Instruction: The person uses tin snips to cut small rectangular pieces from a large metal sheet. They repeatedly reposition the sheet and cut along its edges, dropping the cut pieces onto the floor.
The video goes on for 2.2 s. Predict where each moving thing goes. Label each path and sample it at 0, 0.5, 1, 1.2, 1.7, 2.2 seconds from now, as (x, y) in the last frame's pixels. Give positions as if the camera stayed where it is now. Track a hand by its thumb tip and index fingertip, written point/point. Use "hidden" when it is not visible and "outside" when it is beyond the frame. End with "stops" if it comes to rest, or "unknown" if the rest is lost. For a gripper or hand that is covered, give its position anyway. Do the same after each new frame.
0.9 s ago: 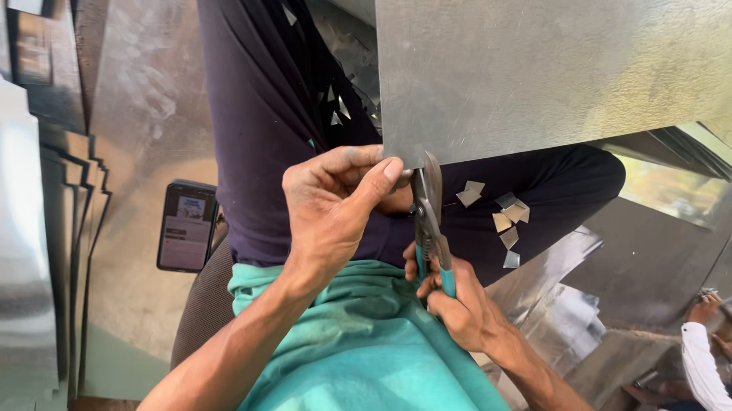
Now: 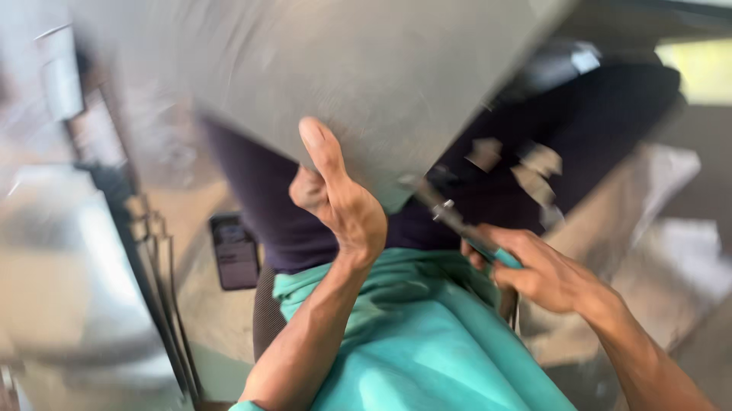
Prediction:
large metal sheet: (366, 74) (315, 86) (310, 81) (272, 85) (348, 94) (439, 83)
tin snips with teal handles: (460, 225) (464, 209) (467, 193) (492, 213) (477, 217) (408, 212)
left hand: (340, 123)/(357, 147) (443, 144)/(443, 135) (455, 87)/(427, 85) (470, 138)/(443, 121) (235, 186)/(252, 191) (338, 171)/(338, 161)
right hand: (486, 277)/(463, 255) (452, 274)/(435, 240) (487, 236)/(482, 230) (485, 253)/(475, 243) (472, 274)/(461, 273) (417, 287)/(391, 249)

